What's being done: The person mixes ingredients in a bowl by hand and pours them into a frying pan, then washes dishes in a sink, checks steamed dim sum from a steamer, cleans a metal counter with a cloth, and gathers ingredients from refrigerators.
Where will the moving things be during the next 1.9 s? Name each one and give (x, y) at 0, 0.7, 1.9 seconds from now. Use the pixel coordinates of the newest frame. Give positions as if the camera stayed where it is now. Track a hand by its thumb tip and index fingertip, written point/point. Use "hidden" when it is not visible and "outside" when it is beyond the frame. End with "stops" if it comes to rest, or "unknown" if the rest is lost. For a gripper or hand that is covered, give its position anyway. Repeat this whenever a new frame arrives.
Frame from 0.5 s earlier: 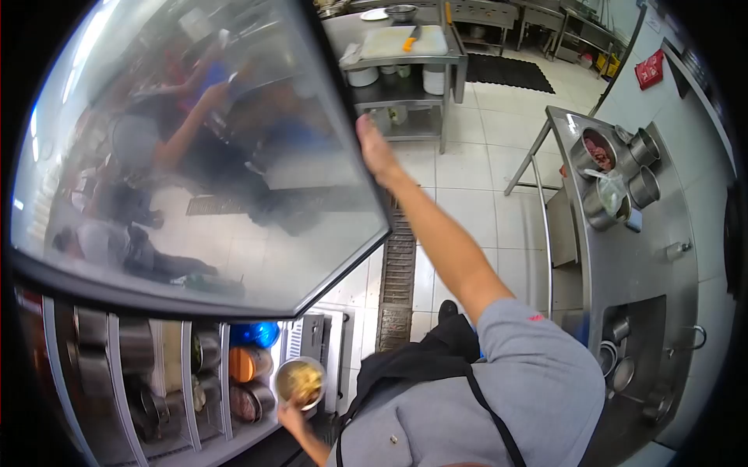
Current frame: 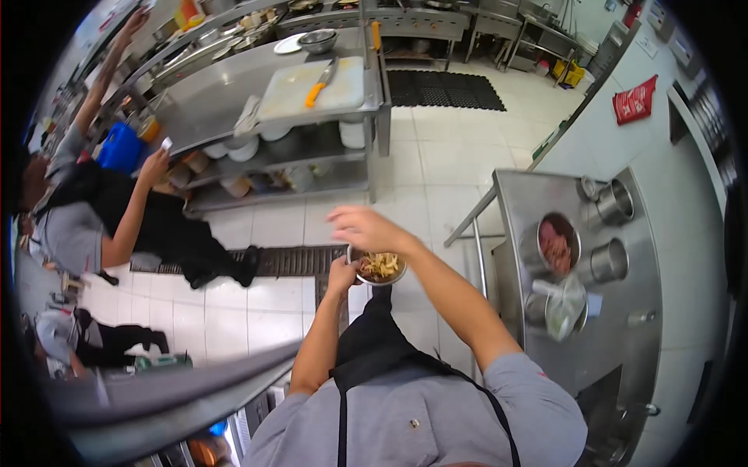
small steel bowl of chopped ingredients: (378, 263) (413, 28) (362, 11)
left hand: (361, 262)/(363, 261) (413, 30)/(410, 32) (386, 23)/(388, 26)
right hand: (337, 240)/(333, 233) (484, 75)/(486, 76) (359, 4)/(363, 4)

